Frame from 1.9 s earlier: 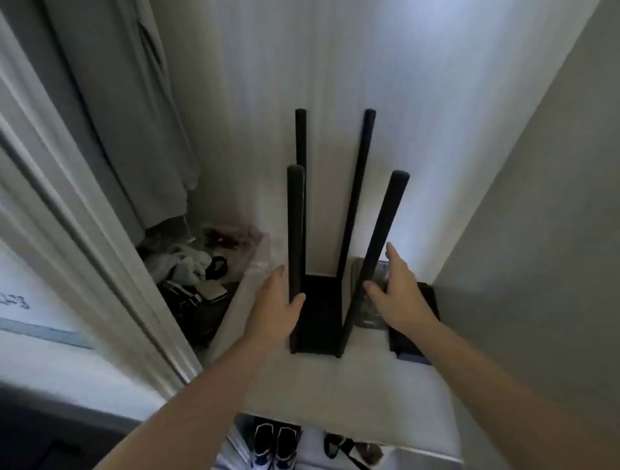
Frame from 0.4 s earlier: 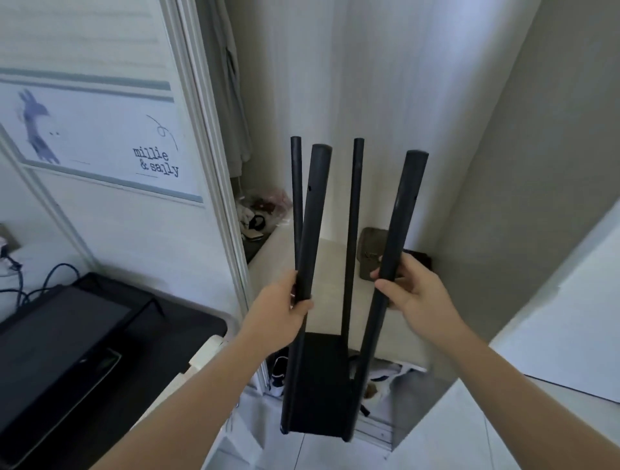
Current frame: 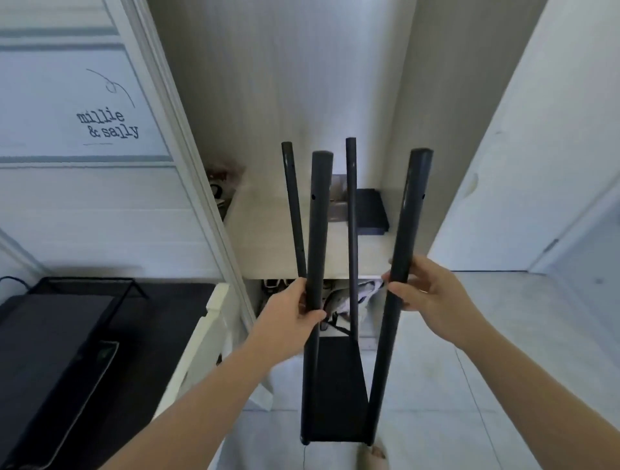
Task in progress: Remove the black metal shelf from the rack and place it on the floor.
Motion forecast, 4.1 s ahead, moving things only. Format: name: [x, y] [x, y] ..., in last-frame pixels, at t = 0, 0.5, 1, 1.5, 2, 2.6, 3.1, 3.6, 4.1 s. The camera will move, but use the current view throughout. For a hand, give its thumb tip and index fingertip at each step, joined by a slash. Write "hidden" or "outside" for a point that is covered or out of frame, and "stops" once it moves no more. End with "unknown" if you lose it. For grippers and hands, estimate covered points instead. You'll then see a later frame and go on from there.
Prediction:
black metal shelf frame with four posts: [336, 373] outside outside outside outside outside outside outside outside
left hand: [323, 311]/[321, 294] outside/[431, 458] outside outside outside outside outside [579, 461]/[585, 467] outside/[579, 467]
right hand: [389, 283]/[387, 265] outside outside outside outside outside outside outside outside

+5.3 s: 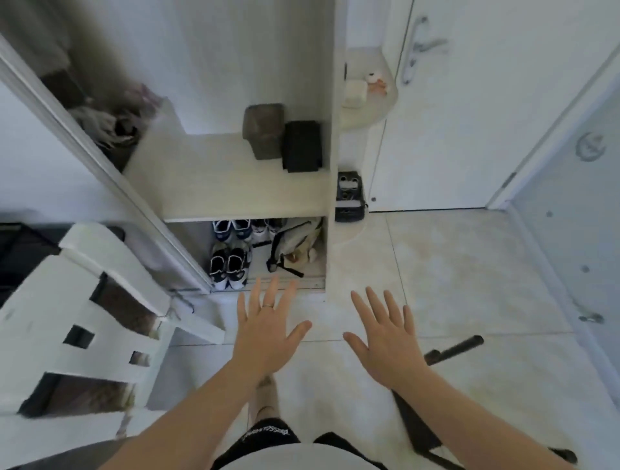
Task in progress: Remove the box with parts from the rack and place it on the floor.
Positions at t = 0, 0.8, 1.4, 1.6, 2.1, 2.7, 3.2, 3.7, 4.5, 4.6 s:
translucent gray plastic box of parts: [263, 130] [263, 130] [263, 130] [263, 130] [260, 128] [246, 169] [272, 232] [330, 297] outside outside
left hand: [308, 319]/[291, 279] [213, 189]/[205, 171] [238, 132]/[231, 144] [246, 128]/[238, 143] [242, 137]/[243, 133] [208, 158]/[210, 155] [218, 201]/[229, 206] [310, 241]/[311, 243] [389, 448]/[389, 452] outside
right hand: [346, 329]/[357, 288] [238, 178]/[250, 154] [259, 130]/[275, 122] [267, 127]/[285, 121] [263, 128]/[265, 126] [259, 130]/[275, 127] [296, 192]/[295, 195] [362, 305]/[368, 298] outside outside

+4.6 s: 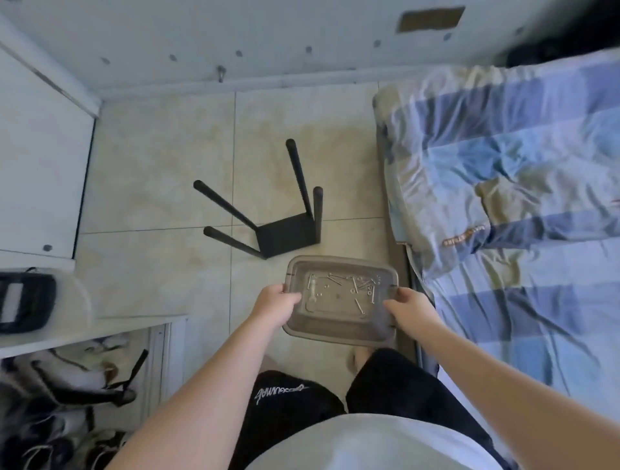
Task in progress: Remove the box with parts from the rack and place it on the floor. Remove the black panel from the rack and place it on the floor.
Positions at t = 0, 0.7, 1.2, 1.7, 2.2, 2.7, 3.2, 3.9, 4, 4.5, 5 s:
translucent gray plastic box of parts: [340, 299] [339, 274] [338, 268] stops
left hand: [299, 294]/[297, 292] [325, 271]/[323, 271] [325, 269]/[314, 265] [346, 274]/[329, 256] [248, 288]/[212, 253] outside outside outside outside outside outside
right hand: [385, 302]/[383, 297] [362, 269]/[362, 268] [361, 268]/[364, 261] [376, 265]/[383, 244] [304, 289]/[299, 237] outside outside outside outside outside outside

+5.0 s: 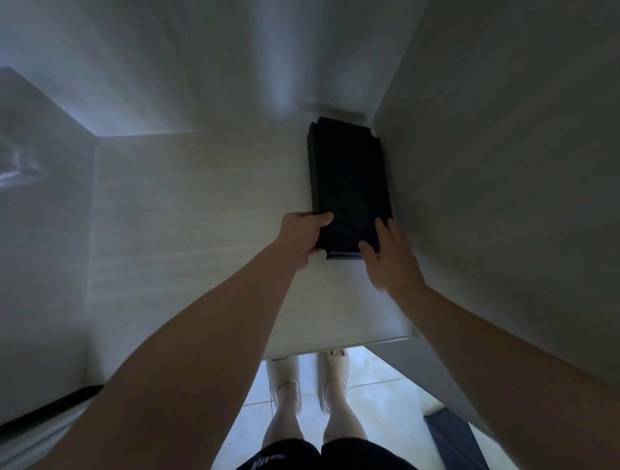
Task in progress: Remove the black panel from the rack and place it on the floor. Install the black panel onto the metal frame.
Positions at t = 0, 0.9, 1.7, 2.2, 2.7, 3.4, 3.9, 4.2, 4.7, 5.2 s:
black panel with notched corners: [349, 186] [333, 390] outside outside outside [387, 411] [390, 419] stops
left hand: [334, 217]/[328, 221] outside outside outside outside [380, 426]/[374, 420] [386, 451]/[372, 421] outside/[415, 469] outside outside
right hand: [362, 239]/[380, 217] outside outside outside outside [404, 423]/[400, 421] [410, 444]/[421, 430] outside outside outside

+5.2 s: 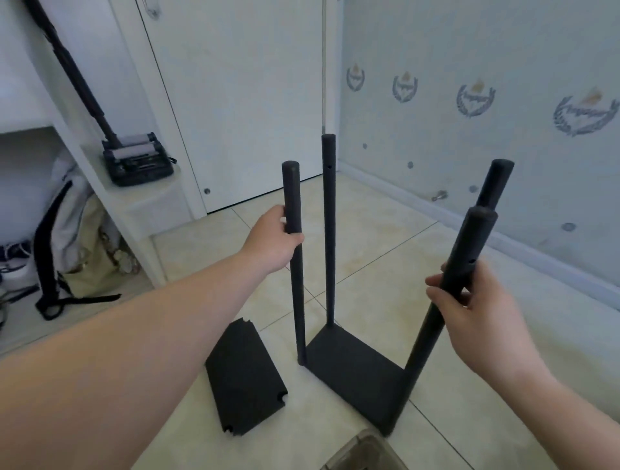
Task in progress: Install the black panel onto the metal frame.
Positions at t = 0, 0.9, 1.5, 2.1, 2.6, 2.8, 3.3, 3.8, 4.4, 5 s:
black metal shelf frame with four posts: [356, 368] [186, 355] outside outside outside outside stops
black panel with notched corners: [244, 376] [244, 376] [244, 376] [244, 376] [244, 376] [244, 376] [244, 376] [244, 376] [260, 359] [353, 352]
left hand: [301, 232]/[296, 212] outside outside outside outside outside outside [247, 415]/[221, 408] [254, 378]/[245, 381] [340, 379]/[337, 368]
right hand: [432, 285]/[442, 277] [144, 247]/[156, 233] outside outside outside outside/[5, 411] outside/[211, 408] [266, 400]/[268, 366] [278, 377]/[284, 372] [373, 378]/[374, 378]

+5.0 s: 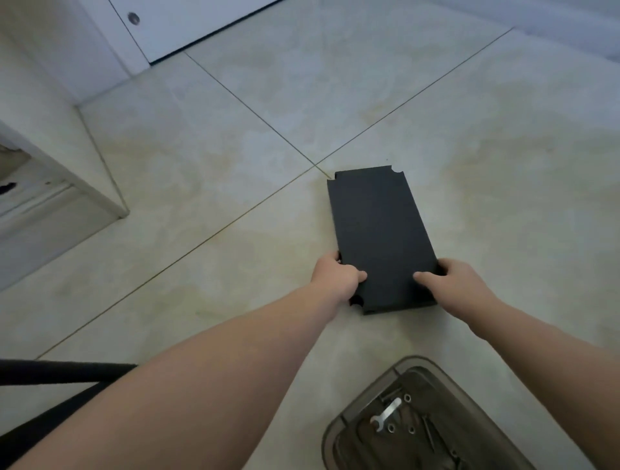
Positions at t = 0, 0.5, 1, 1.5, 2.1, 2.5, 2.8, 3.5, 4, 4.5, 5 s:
black panel with notched corners: [382, 237] [368, 250] hidden hidden hidden hidden hidden hidden hidden hidden hidden
left hand: [363, 278]/[357, 261] [336, 228]/[341, 191] unknown
right hand: [416, 273]/[417, 272] [415, 204]/[415, 207] unknown

